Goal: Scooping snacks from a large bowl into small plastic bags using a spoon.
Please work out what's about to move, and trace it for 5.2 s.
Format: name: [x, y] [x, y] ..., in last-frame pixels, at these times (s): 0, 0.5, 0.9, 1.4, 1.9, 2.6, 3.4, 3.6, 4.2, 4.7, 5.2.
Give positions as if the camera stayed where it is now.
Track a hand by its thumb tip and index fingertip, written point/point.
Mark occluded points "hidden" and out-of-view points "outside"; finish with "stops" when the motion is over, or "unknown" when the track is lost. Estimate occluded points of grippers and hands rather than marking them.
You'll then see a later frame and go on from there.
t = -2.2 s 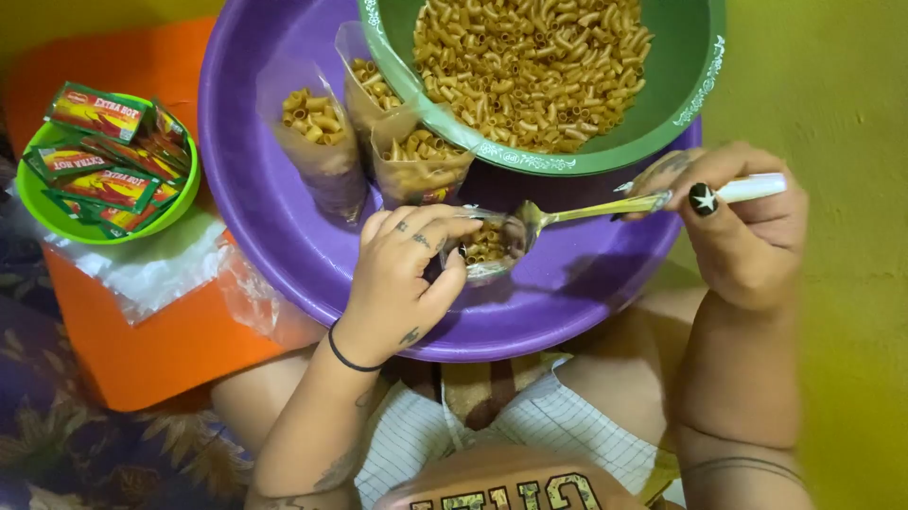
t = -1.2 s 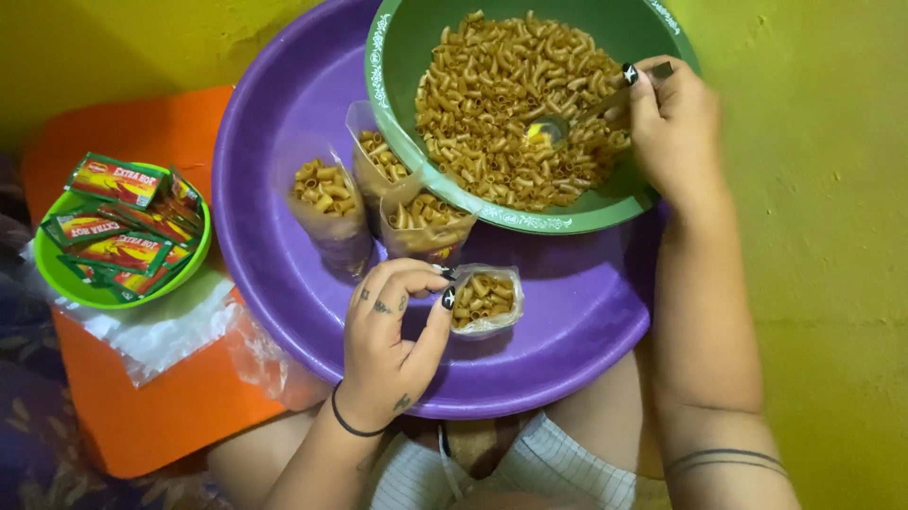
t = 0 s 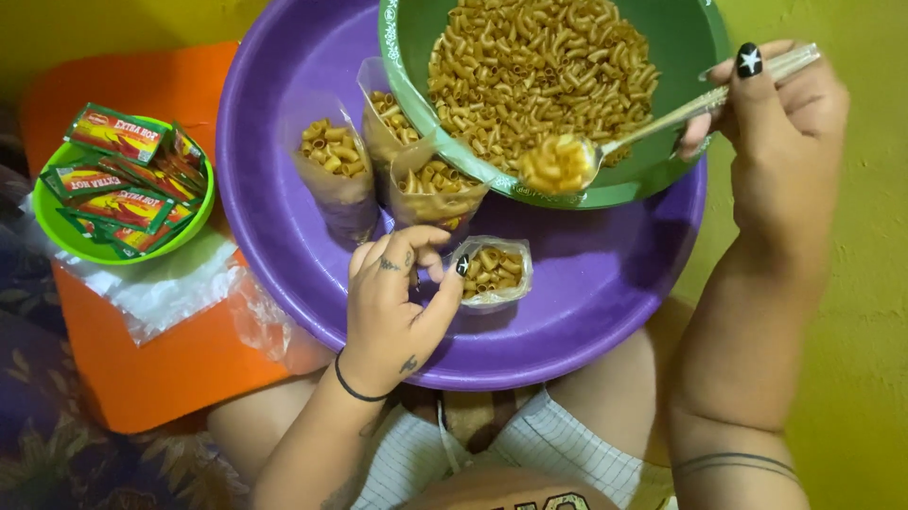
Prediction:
metal spoon: [670, 119] [594, 219] [569, 255] [631, 279] [625, 277] [624, 267] [623, 262] [584, 266] [597, 272] [640, 243] [625, 74]
left hand: [451, 278]/[445, 239] [449, 285]/[452, 246] [442, 279]/[438, 238] [450, 288]/[446, 242] [441, 279]/[442, 240] [473, 301]/[463, 291] [501, 323]/[461, 270] [491, 307]/[463, 281] [511, 340]/[449, 283] [484, 291]/[461, 282] [485, 300]/[478, 286]
right hand: [748, 63]/[730, 70] [639, 173]/[636, 172] [621, 234]/[623, 213] [690, 325]/[673, 298] [668, 292]/[664, 284] [668, 273]/[663, 272] [670, 270]/[663, 269] [616, 276]/[612, 275] [637, 282]/[627, 275] [699, 258]/[693, 241] [673, 52]/[673, 45]

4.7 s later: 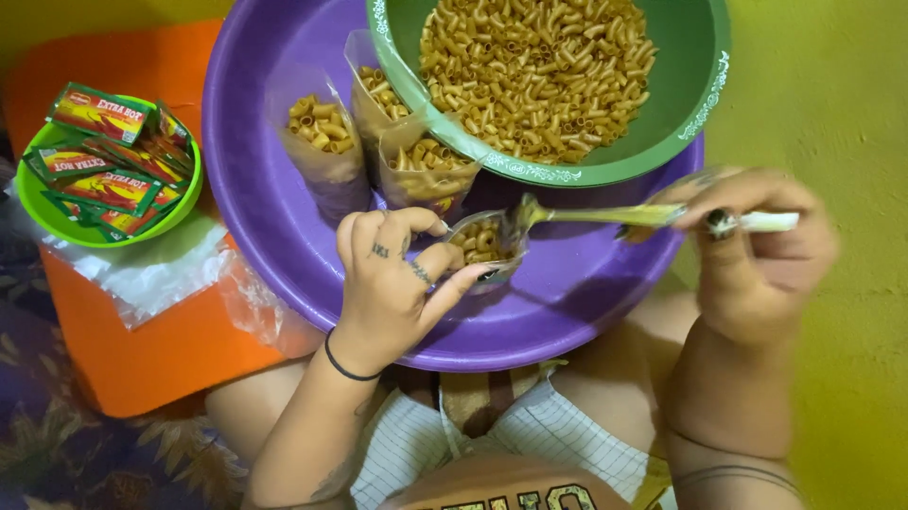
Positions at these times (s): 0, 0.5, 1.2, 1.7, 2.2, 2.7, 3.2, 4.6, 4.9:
metal spoon: [641, 215] [627, 44] [611, 71] [669, 71] [612, 187] [619, 265] [616, 251] [602, 253] [632, 243]
left hand: [482, 267]/[458, 258] [483, 276]/[476, 262] [479, 271]/[466, 251] [496, 283]/[462, 249] [490, 280]/[457, 253] [441, 245]/[445, 221] [439, 246]/[436, 211] [441, 245]/[438, 211] [494, 290]/[474, 254]
right hand: [702, 230]/[695, 213] [677, 20]/[678, 12] [662, 25]/[648, 37] [757, 4]/[748, 14] [675, 148]/[672, 145] [648, 285]/[654, 272] [652, 266]/[653, 257] [624, 269]/[627, 262] [661, 253]/[666, 249]

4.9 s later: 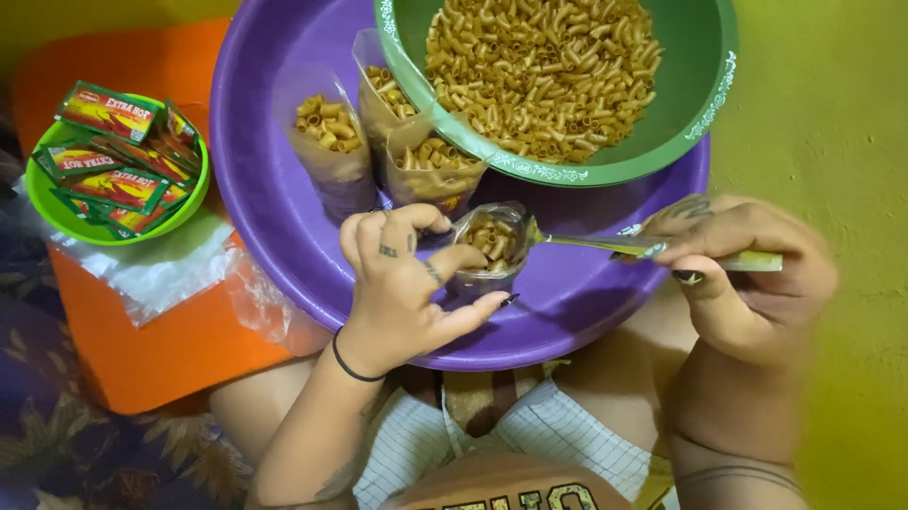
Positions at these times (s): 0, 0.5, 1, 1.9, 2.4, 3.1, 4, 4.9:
metal spoon: [638, 248] [680, 96] [601, 57] [650, 82] [618, 193] [628, 258] [637, 66] [604, 89]
left hand: [499, 293]/[478, 257] [500, 299]/[484, 274] [481, 278]/[471, 262] [494, 292]/[468, 258] [488, 289]/[461, 259] [439, 255]/[427, 206] [484, 281]/[476, 264] [487, 284]/[475, 263]
right hand: [668, 258]/[673, 254] [801, 90]/[782, 84] [643, 43]/[645, 28] [728, 43]/[717, 47] [694, 185]/[688, 162] [665, 300]/[659, 273] [696, 51]/[695, 36] [664, 42]/[652, 46]

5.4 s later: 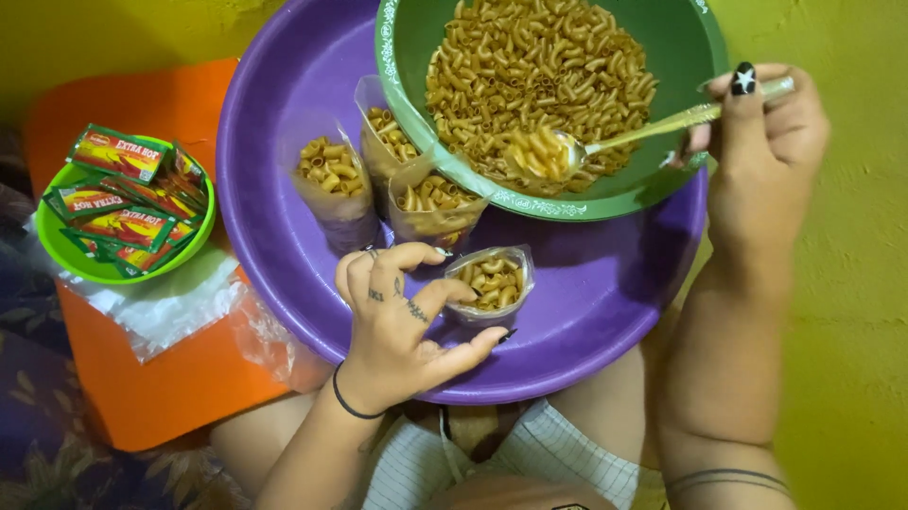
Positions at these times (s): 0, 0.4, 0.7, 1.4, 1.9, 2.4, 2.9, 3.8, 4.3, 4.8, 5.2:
metal spoon: [653, 129] [621, 219] [624, 233] [605, 296] [681, 284] hidden hidden hidden [783, 133] [611, 102] [564, 121]
left hand: [497, 325]/[465, 297] [473, 304]/[443, 274] [447, 290]/[423, 242] [463, 313]/[448, 275] [462, 318]/[457, 311] [467, 315]/[465, 301] [454, 297]/[457, 286] [479, 308]/[472, 246] [480, 327]/[473, 310] [464, 317]/[455, 282] [517, 357]/[438, 240]
right hand: [740, 78]/[723, 79] [691, 187]/[691, 173] [709, 252]/[698, 222] [644, 315]/[647, 301] [761, 313]/[761, 291] [592, 323]/[564, 305] [567, 287]/[561, 268] [598, 261]/[547, 230] outside/[867, 24] [641, 67]/[636, 75] [601, 101]/[591, 98]

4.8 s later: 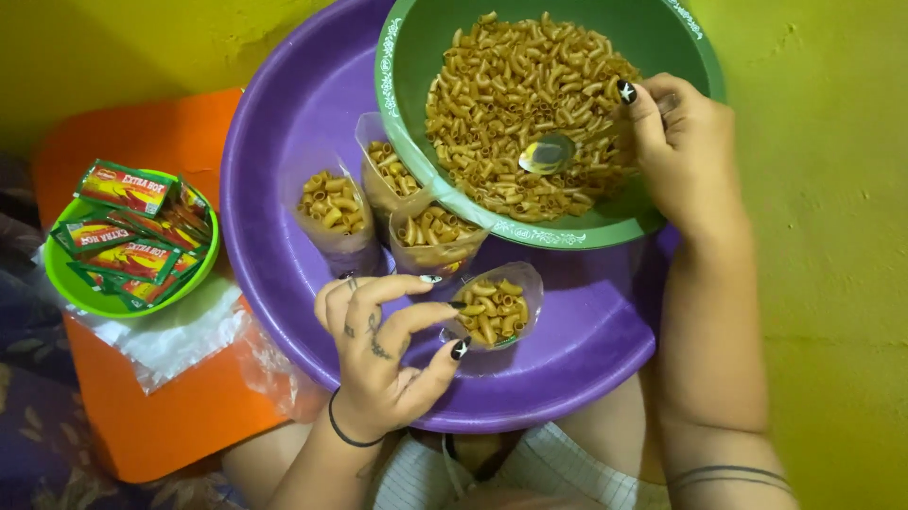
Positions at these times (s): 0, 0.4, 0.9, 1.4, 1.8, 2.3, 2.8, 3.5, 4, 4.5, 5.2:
metal spoon: [602, 130] [557, 148] [581, 140] [642, 185] [626, 243] [631, 301] [587, 334] [599, 316] [639, 145] [588, 132] [569, 139]
left hand: [459, 347]/[449, 312] [512, 386]/[432, 271] [510, 381]/[437, 266] [505, 369]/[437, 261] [496, 359]/[440, 258] [493, 355]/[445, 257] [494, 351]/[448, 268] [469, 353]/[452, 255] [506, 346]/[451, 262] [507, 372]/[457, 248] [475, 358]/[463, 318]
right hand: [630, 97]/[625, 104] [593, 129]/[583, 126] [640, 98]/[623, 104] [744, 137]/[729, 132] [711, 221]/[704, 201] [704, 349]/[677, 313] [648, 383]/[616, 352] [671, 382]/[629, 338] [699, 145]/[702, 125] [621, 126]/[615, 110] [622, 117]/[607, 113]

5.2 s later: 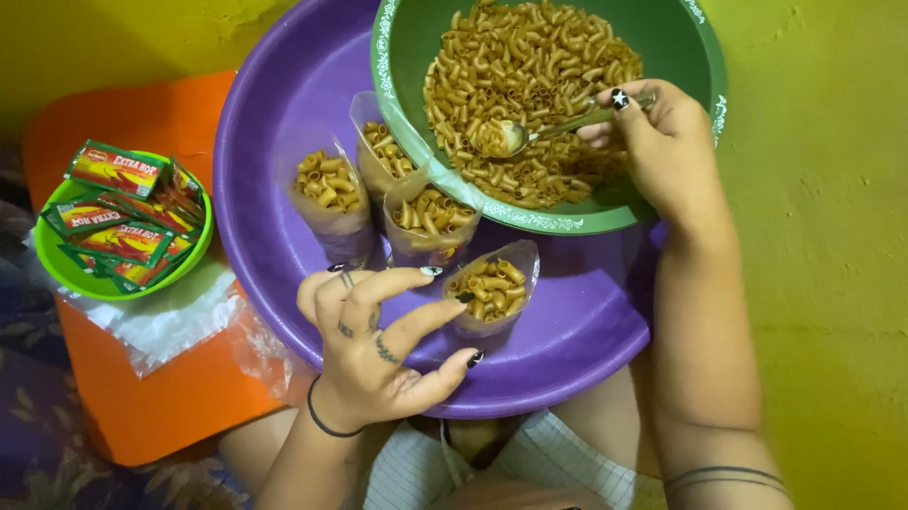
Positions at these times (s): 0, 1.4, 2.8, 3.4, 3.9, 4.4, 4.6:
metal spoon: [567, 125] [661, 259] [636, 114] [555, 125] [545, 125] [595, 120] [633, 138]
left hand: [471, 347]/[459, 305] [446, 285]/[439, 293] [450, 331]/[416, 278] [463, 335]/[423, 274] stops
right hand: [622, 103]/[606, 98] [757, 305]/[741, 271] [700, 98]/[691, 81] [601, 103]/[589, 94] [599, 114]/[576, 101] [666, 82]/[647, 82] [728, 97]/[709, 91]

